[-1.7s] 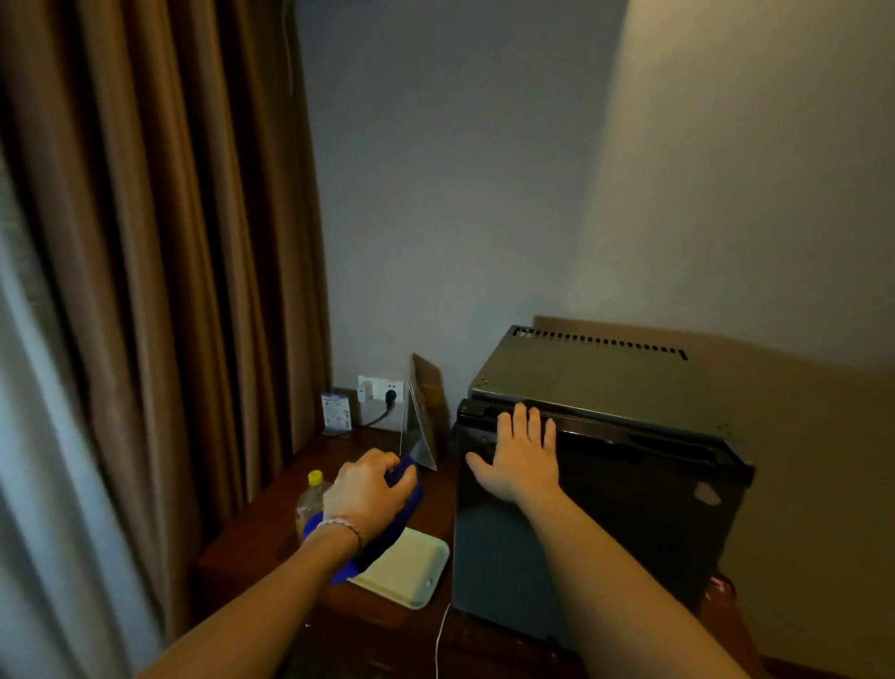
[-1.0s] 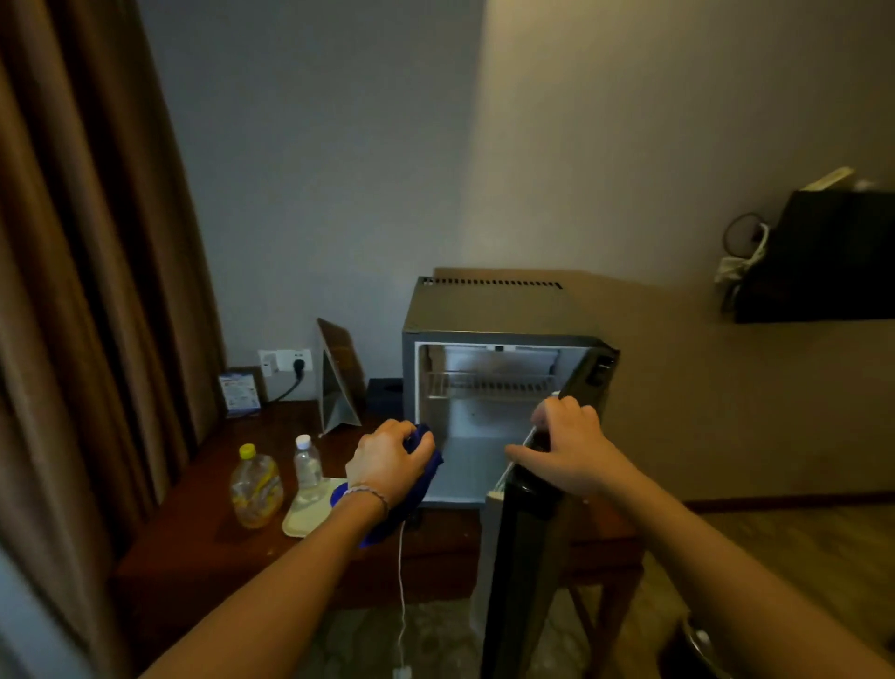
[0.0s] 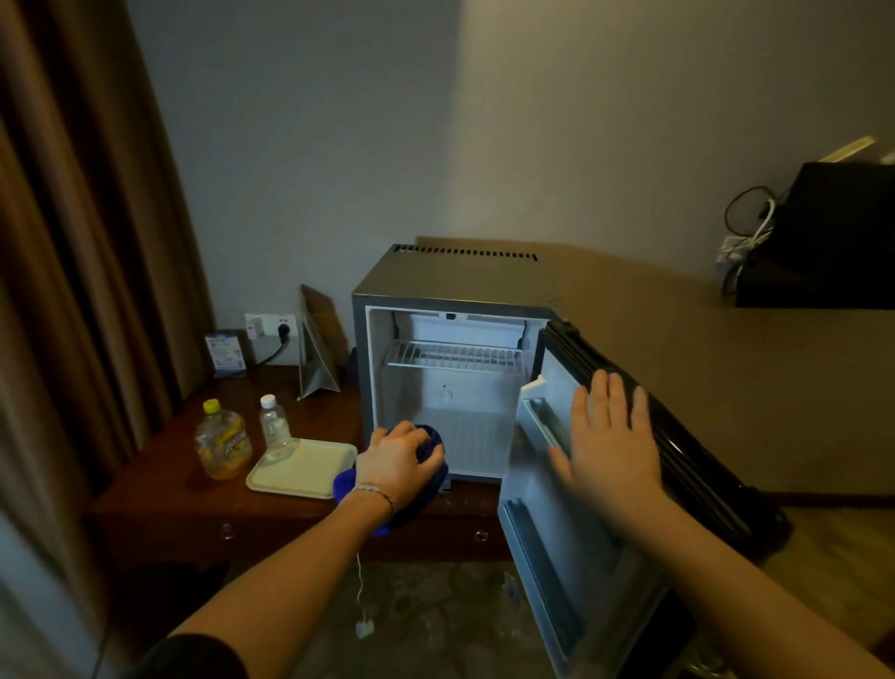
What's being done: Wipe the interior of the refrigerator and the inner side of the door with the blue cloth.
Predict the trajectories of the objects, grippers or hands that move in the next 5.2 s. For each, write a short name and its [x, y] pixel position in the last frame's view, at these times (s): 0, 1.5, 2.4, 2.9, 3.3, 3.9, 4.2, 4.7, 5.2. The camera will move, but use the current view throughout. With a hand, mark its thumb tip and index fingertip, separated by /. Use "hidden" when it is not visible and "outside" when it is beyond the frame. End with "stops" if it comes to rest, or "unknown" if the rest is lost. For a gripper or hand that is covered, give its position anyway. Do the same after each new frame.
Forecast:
blue cloth: [408, 490] [429, 447] [437, 439] [432, 444] [432, 431] [434, 444] [434, 450] [418, 456] [421, 432]
black mini refrigerator door: [622, 525] [449, 524] stops
left hand: [439, 446]/[429, 446] [448, 425]/[446, 432] [428, 427]/[432, 415] [421, 429]/[418, 427] [418, 459]/[409, 443] [400, 459]/[392, 450] [390, 432]/[361, 406] [374, 420]/[380, 409] [375, 421]/[378, 409]
right hand: [544, 436]/[579, 377] [455, 443]/[474, 429] [440, 440]/[452, 421] [423, 437]/[428, 431] [431, 422]/[439, 417] [412, 437]/[419, 432] [409, 444]/[418, 427] [388, 455]/[396, 425] [392, 430]/[400, 417]

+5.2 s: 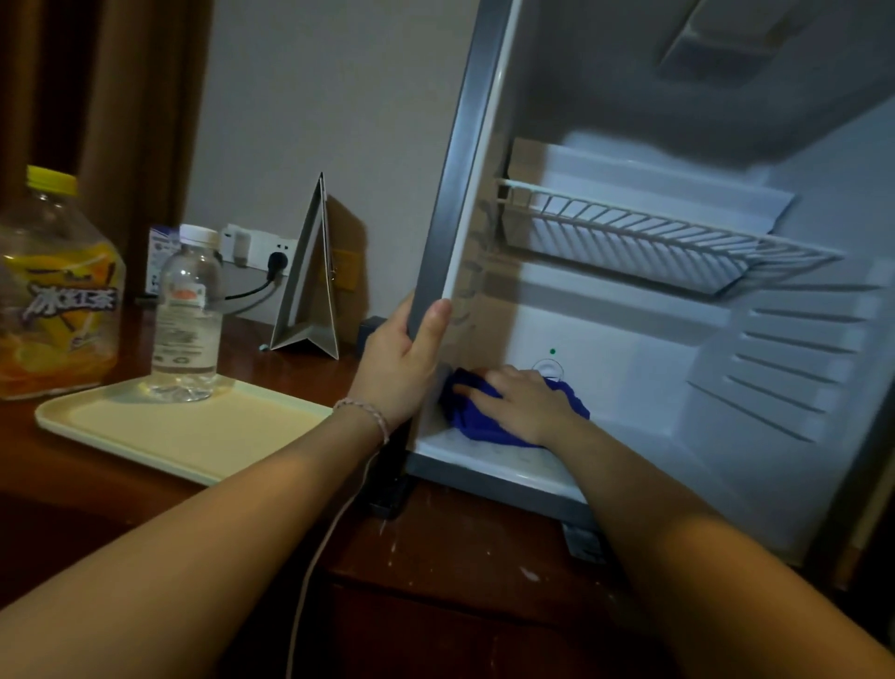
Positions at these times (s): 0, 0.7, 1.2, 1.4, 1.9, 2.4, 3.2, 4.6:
blue cloth: [509, 409] [512, 465] [512, 413] [526, 409] [559, 450] [513, 415] [633, 446] [649, 485]
left hand: [442, 301]/[444, 302] [440, 300]/[447, 311] [439, 300]/[446, 318] [441, 300]/[448, 312] [443, 301]/[447, 311] [444, 302]/[443, 317] stops
right hand: [455, 378]/[461, 381] [448, 425]/[462, 406] [460, 388]/[466, 376] [489, 393]/[483, 351] [476, 431]/[488, 420] [444, 403]/[450, 384] [565, 427]/[583, 416] [576, 464]/[572, 451]

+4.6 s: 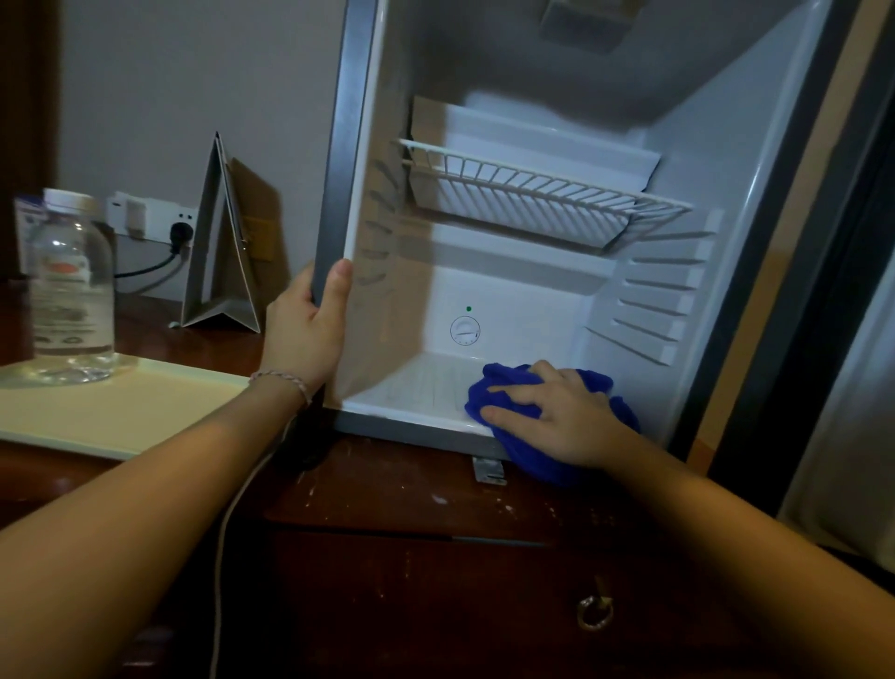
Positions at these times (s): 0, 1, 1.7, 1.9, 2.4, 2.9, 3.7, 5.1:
blue cloth: [545, 417] [555, 404] [529, 375] [524, 376] [510, 365] [469, 310] [452, 312] [424, 304]
left hand: [343, 262]/[349, 278] [346, 261]/[347, 270] [350, 254]/[347, 256] [349, 256]/[345, 252] [348, 254]/[347, 256] [349, 261]/[354, 268] [350, 260]/[357, 268] [350, 260]/[353, 287]
right hand: [483, 405]/[483, 396] [493, 391]/[507, 377] [474, 361]/[491, 359] [460, 360]/[471, 340] [452, 360]/[458, 363] [422, 299]/[429, 289] [404, 333]/[413, 322] [422, 275]/[437, 266]

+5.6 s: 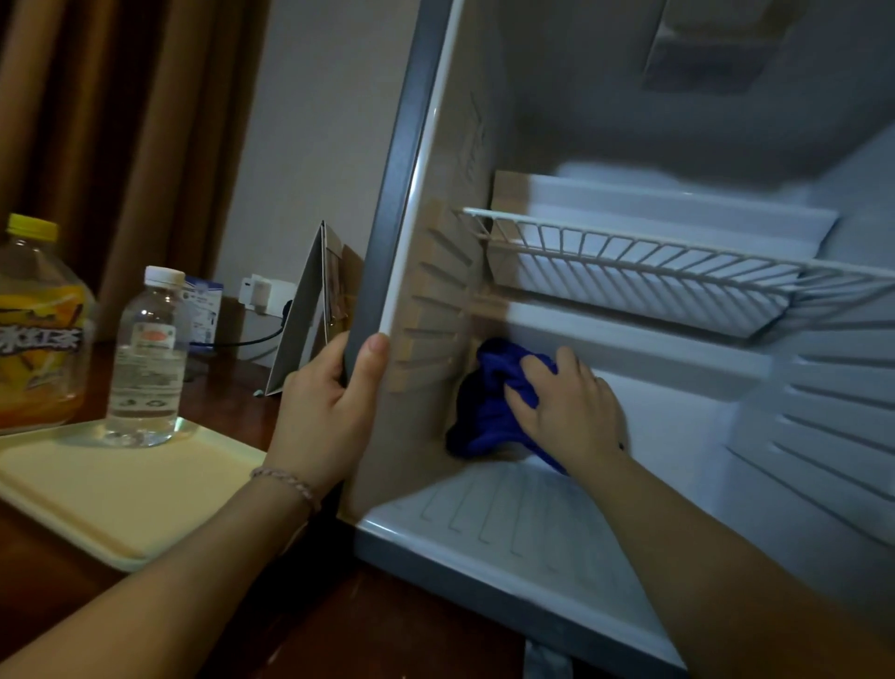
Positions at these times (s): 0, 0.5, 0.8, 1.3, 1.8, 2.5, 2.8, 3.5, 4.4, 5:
blue cloth: [509, 407] [563, 424] [534, 418] [528, 433] [525, 433] [600, 425] [554, 415] [501, 420] [629, 467] [632, 455]
right hand: [512, 390]/[534, 381] [578, 384]/[608, 391] [519, 381]/[538, 369] [475, 454]/[485, 397] [490, 442]/[507, 416] [598, 405]/[625, 389] [547, 387]/[573, 376] [470, 414]/[489, 394] [613, 461]/[631, 442] [623, 437]/[650, 427]

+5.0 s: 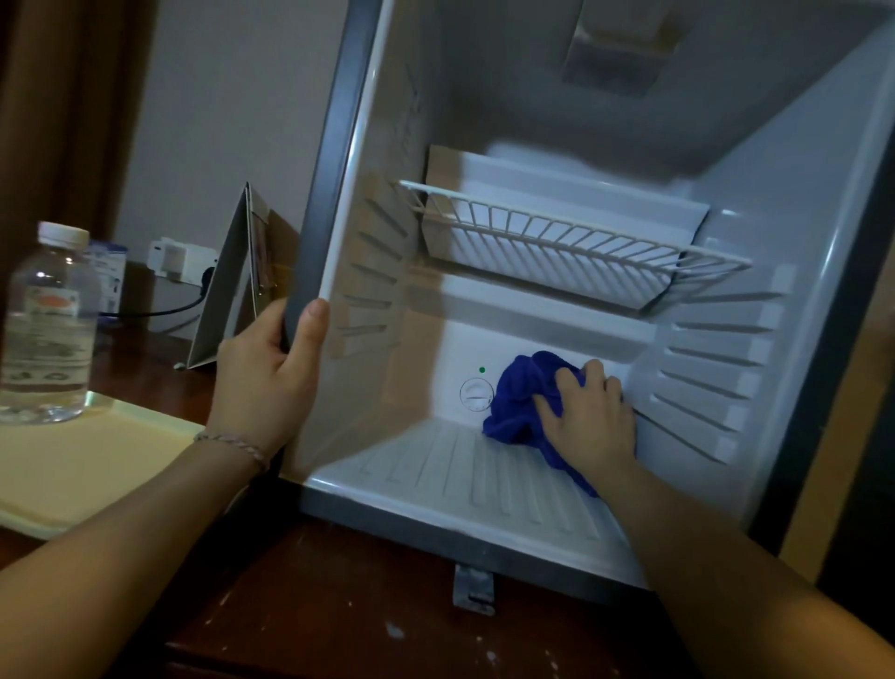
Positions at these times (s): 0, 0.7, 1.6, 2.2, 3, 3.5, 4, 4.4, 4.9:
blue cloth: [548, 412] [553, 403] [437, 346] [495, 366] [544, 381] [530, 378] [442, 359] [474, 372] [563, 392]
right hand: [541, 396]/[563, 387] [564, 384]/[586, 374] [428, 312]/[450, 290] [487, 316]/[515, 299] [539, 321]/[548, 279] [508, 285]/[539, 291] [421, 298]/[444, 274] [456, 305]/[476, 290] [573, 329]/[599, 314]

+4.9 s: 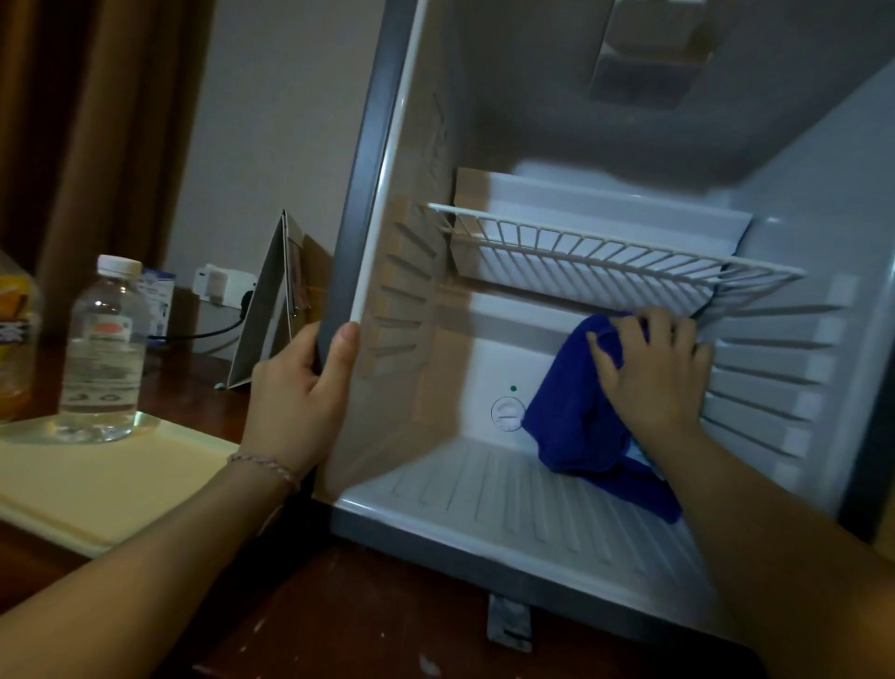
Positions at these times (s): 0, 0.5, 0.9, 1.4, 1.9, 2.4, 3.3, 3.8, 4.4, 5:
blue cloth: [598, 412] [510, 385] [541, 397] [590, 408] [506, 452] [492, 458] [404, 408] [434, 399] [392, 410] [430, 394]
left hand: [353, 328]/[352, 360] [352, 331]/[347, 368] [355, 331]/[353, 360] [350, 328]/[347, 365] [351, 329]/[353, 361] [349, 328]/[335, 378] [335, 326]/[350, 373] stops
right hand: [608, 346]/[635, 329] [504, 331]/[530, 313] [533, 353]/[549, 324] [607, 354]/[633, 337] [440, 419]/[459, 403] [423, 443]/[445, 454] [399, 342]/[398, 354] [445, 340]/[443, 354] [409, 349]/[393, 387] [447, 341]/[442, 355]

